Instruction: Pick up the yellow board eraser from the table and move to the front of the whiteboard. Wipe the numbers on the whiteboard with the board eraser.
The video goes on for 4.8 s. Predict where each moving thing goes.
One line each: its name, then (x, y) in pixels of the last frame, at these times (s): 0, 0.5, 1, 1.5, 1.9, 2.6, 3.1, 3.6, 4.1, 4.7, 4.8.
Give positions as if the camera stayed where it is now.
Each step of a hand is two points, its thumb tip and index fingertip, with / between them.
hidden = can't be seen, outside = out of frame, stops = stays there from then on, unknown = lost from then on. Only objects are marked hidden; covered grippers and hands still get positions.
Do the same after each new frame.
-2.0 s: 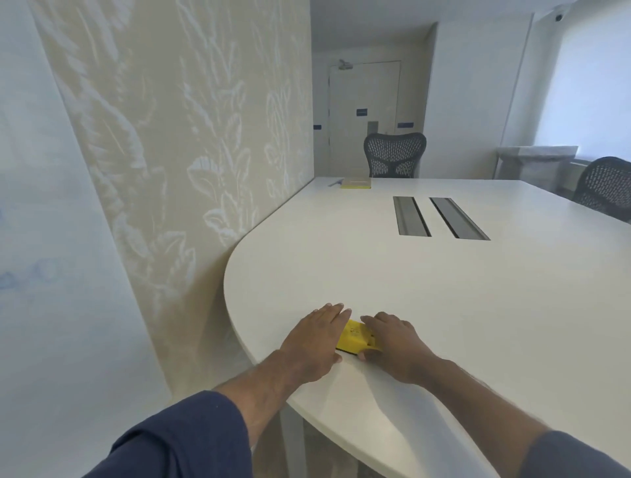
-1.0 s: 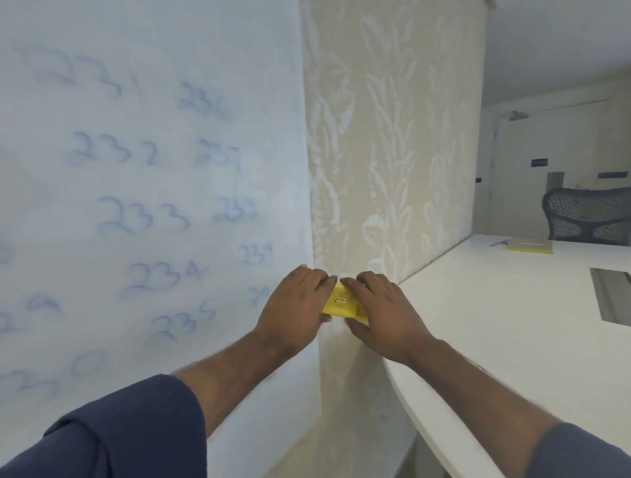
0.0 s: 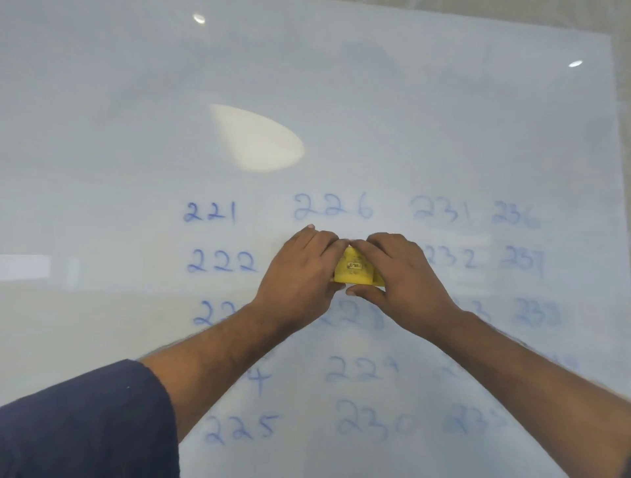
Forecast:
yellow board eraser: (354, 266) (258, 234) (266, 203) (247, 200) (247, 212) (221, 198) (228, 212) (232, 256) (227, 286) (224, 317) (234, 309)
left hand: (330, 280)/(330, 241) (224, 256)/(207, 200) (166, 227)/(152, 183) (168, 236)/(156, 195) (158, 239)/(152, 201) (150, 248)/(145, 212) (150, 258)/(144, 221) (149, 265)/(144, 228) (146, 276)/(140, 238) (147, 296)/(140, 257) (148, 300)/(141, 261)
right hand: (341, 286)/(346, 244) (254, 251)/(256, 212) (263, 219)/(263, 185) (246, 215)/(247, 181) (246, 225)/(246, 192) (216, 215)/(218, 181) (226, 227)/(229, 192) (232, 264)/(229, 230) (231, 296)/(227, 262) (226, 327)/(224, 292) (235, 314)/(237, 280)

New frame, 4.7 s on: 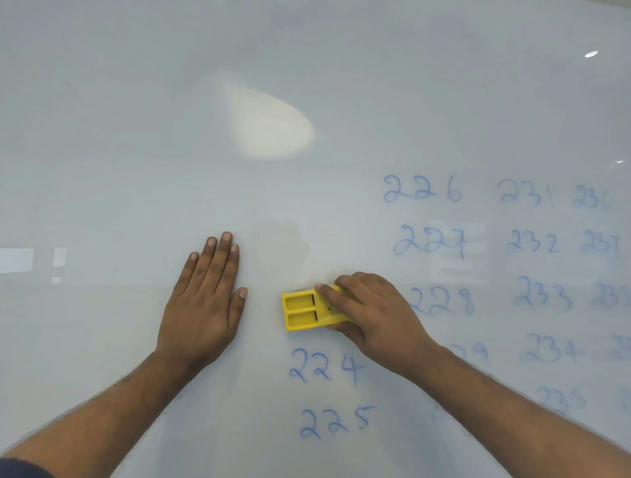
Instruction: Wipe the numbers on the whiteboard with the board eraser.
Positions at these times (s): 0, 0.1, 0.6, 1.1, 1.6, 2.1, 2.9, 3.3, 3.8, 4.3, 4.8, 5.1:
yellow board eraser: (328, 306) (339, 297) (326, 336) (322, 343) (327, 326) (347, 343) (339, 378) (362, 436) (382, 315) (348, 418) (425, 293) (468, 249)
left hand: (237, 285)/(226, 243) (238, 289)/(227, 248) (239, 314)/(228, 273) (238, 321)/(226, 279) (241, 340)/(228, 296) (242, 344)/(227, 301) (240, 356)/(224, 313) (239, 360)/(224, 316) (261, 346)/(245, 300) (297, 294)/(282, 252) (310, 270)/(294, 227) (345, 242)/(329, 199)
right hand: (330, 316)/(324, 280) (339, 303)/(336, 266) (329, 347)/(322, 313) (326, 359)/(319, 322) (324, 341)/(325, 300) (342, 355)/(341, 319) (333, 399)/(330, 362) (370, 434)/(351, 413) (378, 331)/(378, 291) (363, 425)/(339, 402) (427, 309)/(421, 269) (468, 266)/(464, 226)

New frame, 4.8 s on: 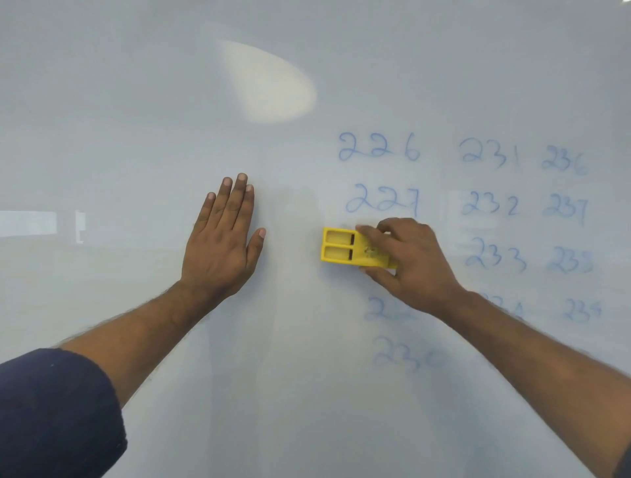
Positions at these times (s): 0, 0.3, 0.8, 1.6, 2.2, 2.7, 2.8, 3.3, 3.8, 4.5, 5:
yellow board eraser: (365, 249) (411, 209) (431, 167) (413, 151) (394, 148) (399, 159) (374, 145) (382, 167) (386, 205) (384, 233) (390, 228)
left hand: (257, 225)/(243, 184) (291, 200)/(276, 157) (324, 168)/(310, 128) (318, 173)/(307, 134) (314, 186)/(303, 148) (312, 190)/(302, 152) (313, 190)/(302, 153) (311, 194)/(300, 156) (309, 200)/(298, 164) (308, 216)/(297, 178) (308, 227)/(297, 191)
right hand: (365, 264)/(363, 227) (408, 225)/(409, 186) (427, 179)/(445, 148) (405, 164)/(426, 132) (391, 161)/(408, 129) (390, 169)/(407, 137) (369, 159)/(388, 127) (377, 178)/(392, 144) (384, 217)/(391, 181) (388, 241)/(386, 205) (391, 242)/(387, 207)

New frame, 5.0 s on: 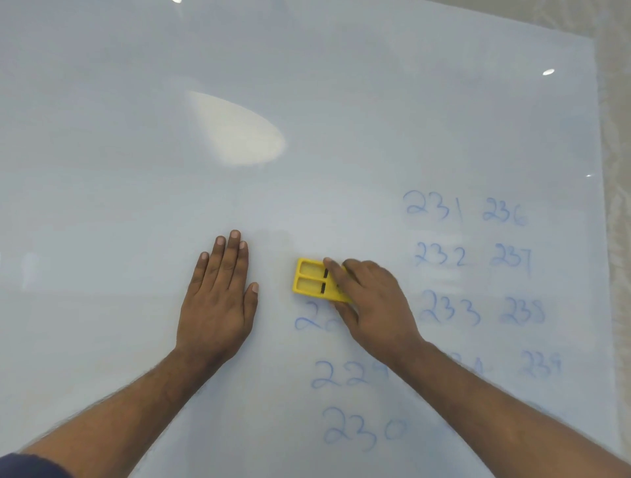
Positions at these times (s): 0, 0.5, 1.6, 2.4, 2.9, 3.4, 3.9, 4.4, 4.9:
yellow board eraser: (335, 282) (359, 272) (369, 355) (365, 362) (346, 441) (373, 355) (379, 450) (421, 407) (475, 274)
left hand: (247, 281)/(235, 241) (249, 296)/(237, 255) (252, 325)/(239, 284) (260, 357)/(249, 315) (267, 357)/(257, 317) (268, 358)/(258, 317) (271, 360)/(260, 319) (298, 341)/(289, 299) (349, 262)/(335, 220)
right hand: (337, 296)/(332, 258) (354, 291)/(352, 253) (375, 363)/(361, 331) (371, 370)/(357, 339) (367, 444)/(337, 433) (375, 366)/(369, 332) (390, 464)/(367, 439) (420, 419)/(409, 380) (470, 282)/(491, 245)

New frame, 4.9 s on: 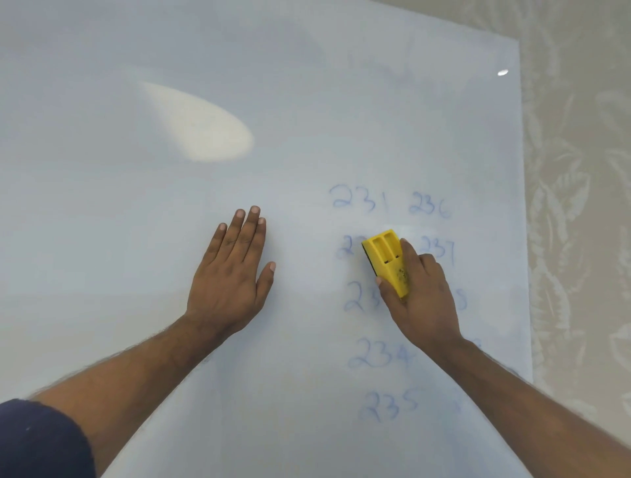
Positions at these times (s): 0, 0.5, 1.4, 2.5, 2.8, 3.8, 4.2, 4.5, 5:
yellow board eraser: (390, 266) (383, 215) (340, 201) (393, 242) (366, 251) (391, 317) (373, 301) (393, 338) (370, 359)
left hand: (268, 257)/(254, 215) (290, 228)/(275, 189) (288, 227)/(277, 189) (290, 250)/(276, 215) (297, 268)/(283, 232) (299, 292)/(286, 256) (301, 299)/(287, 262) (300, 316)/(288, 278) (301, 328)/(289, 290)
right hand: (384, 273)/(406, 238) (376, 219)/(397, 188) (335, 215)/(353, 181) (392, 255)/(394, 220) (366, 269)/(364, 234) (390, 325)/(375, 293) (369, 317)/(362, 282) (395, 346)/(378, 317) (376, 370)/(357, 340)

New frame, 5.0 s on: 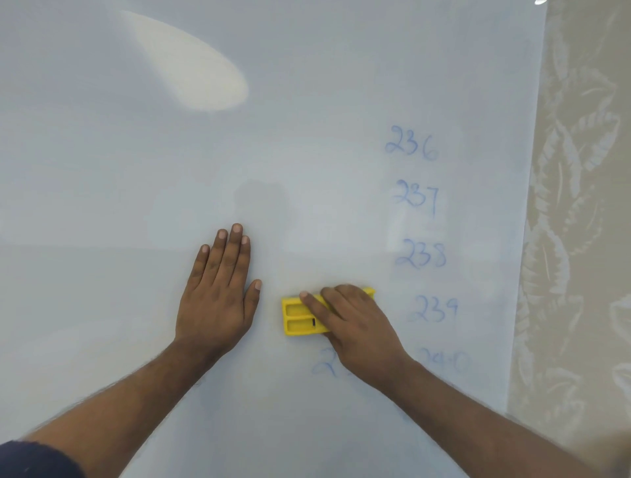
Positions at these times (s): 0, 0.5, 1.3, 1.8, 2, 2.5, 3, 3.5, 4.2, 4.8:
yellow board eraser: (326, 312) (344, 272) (350, 320) (356, 370) (372, 355) (393, 263) (380, 356) (404, 392) (452, 203) (425, 137)
left hand: (251, 276)/(237, 234) (252, 288)/(237, 248) (254, 300)/(239, 261) (255, 305)/(240, 264) (254, 306)/(239, 264) (255, 306)/(240, 264) (264, 295)/(249, 251) (275, 291)/(261, 246) (319, 175)/(302, 127) (318, 174)/(302, 127)
right hand: (334, 324)/(312, 292) (342, 284)/(335, 247) (350, 329)/(334, 298) (371, 368)/(334, 370) (382, 350)/(352, 358) (392, 275)/(380, 244) (380, 373)/(366, 342) (399, 412)/(387, 371) (444, 204)/(470, 169) (414, 146)/(438, 111)

